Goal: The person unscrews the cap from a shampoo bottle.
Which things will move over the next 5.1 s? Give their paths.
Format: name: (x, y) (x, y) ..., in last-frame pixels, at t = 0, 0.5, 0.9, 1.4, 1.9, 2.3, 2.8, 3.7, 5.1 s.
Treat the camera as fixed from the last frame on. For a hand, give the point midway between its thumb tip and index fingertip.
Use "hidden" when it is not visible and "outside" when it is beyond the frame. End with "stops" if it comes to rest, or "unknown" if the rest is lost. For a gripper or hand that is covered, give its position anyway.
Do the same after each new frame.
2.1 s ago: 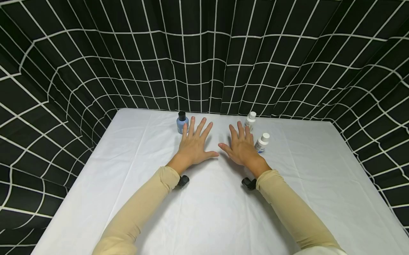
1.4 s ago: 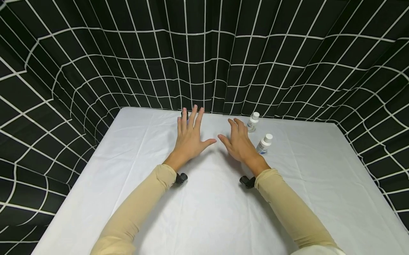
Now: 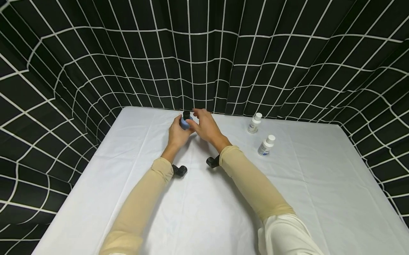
blue bottle: (185, 124) (184, 123) (187, 123) (201, 126) (216, 130) (223, 132) (222, 134) stops
black bottle cap: (187, 115) (187, 114) (190, 115) (206, 119) (220, 122) (228, 121) (230, 124) stops
left hand: (192, 120) (191, 121) (194, 122) (208, 125) (223, 131) (230, 131) (230, 133) (231, 135) (231, 137)
right hand: (194, 114) (191, 114) (193, 115) (208, 118) (222, 121) (231, 121) (231, 124) stops

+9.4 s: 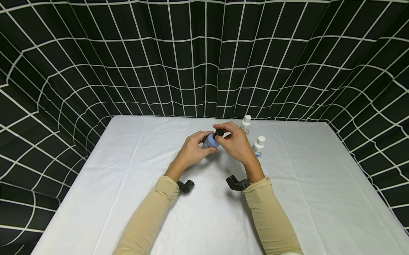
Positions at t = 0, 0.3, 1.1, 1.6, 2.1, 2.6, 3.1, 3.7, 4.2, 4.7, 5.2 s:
blue bottle: (211, 142) (211, 142) (210, 141) (210, 142) (210, 142) (210, 142) (199, 128) (168, 120) (159, 125) (158, 129) (157, 129)
black bottle cap: (219, 133) (219, 132) (218, 132) (218, 133) (219, 133) (220, 132) (214, 123) (189, 125) (177, 136) (176, 141) (176, 141)
left hand: (220, 142) (220, 141) (218, 141) (219, 142) (219, 142) (218, 141) (206, 126) (174, 117) (165, 123) (162, 127) (162, 126)
right hand: (219, 131) (219, 129) (218, 130) (220, 132) (219, 130) (218, 131) (217, 123) (190, 124) (180, 137) (179, 142) (179, 142)

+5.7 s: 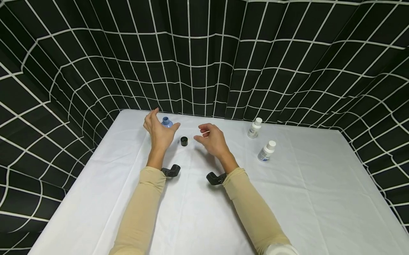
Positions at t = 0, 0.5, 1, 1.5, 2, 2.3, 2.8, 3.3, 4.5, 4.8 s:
white bottle with blue label: (267, 152) (267, 152) (267, 152) (267, 152) (267, 152) (268, 150) (268, 149) (261, 144) (238, 133) (238, 133)
white bottle cap: (272, 145) (272, 145) (272, 145) (272, 145) (272, 145) (272, 143) (271, 142) (263, 136) (243, 126) (242, 125)
left hand: (173, 115) (178, 113) (203, 116) (244, 133) (269, 144) (275, 150) (276, 151) (269, 146) (248, 133) (247, 133)
right hand: (201, 132) (241, 123) (269, 123) (278, 130) (277, 139) (274, 144) (273, 142) (264, 137) (244, 124) (244, 123)

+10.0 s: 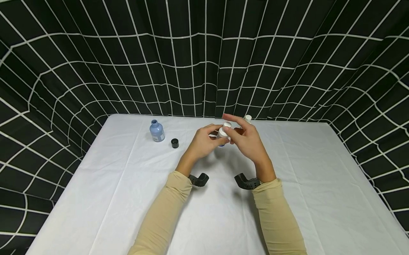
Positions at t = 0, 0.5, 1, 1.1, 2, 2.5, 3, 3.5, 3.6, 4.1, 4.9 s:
white bottle with blue label: (222, 135) (225, 138) (221, 134) (221, 133) (219, 133) (222, 135) (220, 135) (221, 136) (219, 135) (206, 122) (196, 125)
white bottle cap: (227, 125) (230, 128) (226, 124) (225, 123) (225, 125) (229, 127) (227, 126) (230, 128) (231, 126) (228, 129) (209, 134)
left hand: (233, 134) (234, 136) (231, 132) (231, 131) (229, 133) (231, 135) (231, 134) (230, 135) (229, 134) (215, 120) (204, 122)
right hand: (228, 122) (232, 126) (229, 122) (229, 120) (226, 123) (228, 126) (227, 123) (228, 127) (228, 126) (229, 127) (211, 133)

